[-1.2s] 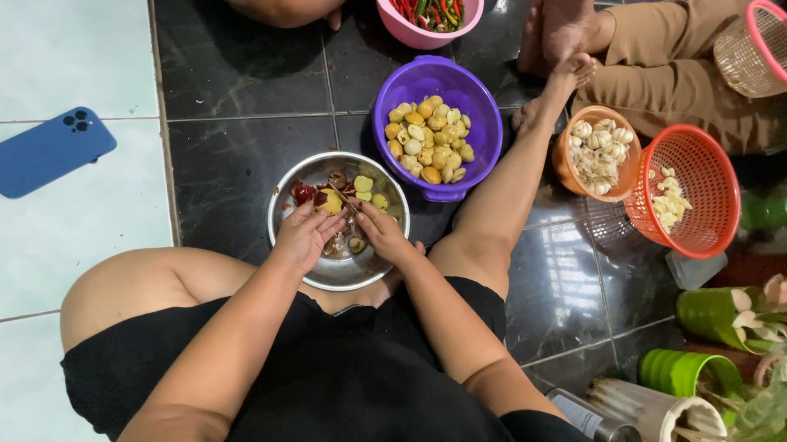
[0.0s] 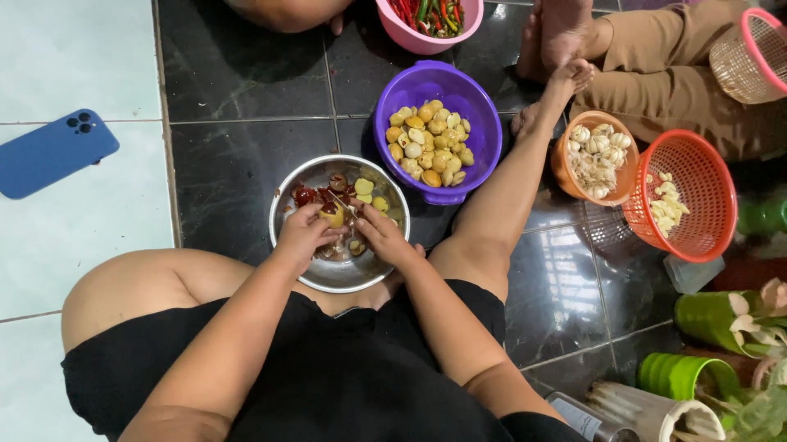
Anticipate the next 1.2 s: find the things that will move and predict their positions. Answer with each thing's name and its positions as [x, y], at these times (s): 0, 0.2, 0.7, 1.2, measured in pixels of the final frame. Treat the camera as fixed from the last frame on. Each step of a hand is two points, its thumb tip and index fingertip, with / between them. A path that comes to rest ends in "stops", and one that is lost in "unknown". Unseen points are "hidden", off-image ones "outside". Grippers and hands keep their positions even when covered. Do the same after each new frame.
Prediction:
small paring knife: [348, 209] [338, 216] [337, 220] [343, 216]
right hand: [360, 222]/[348, 201] [352, 227]/[343, 202] [351, 224]/[346, 231] [355, 226]/[349, 227]

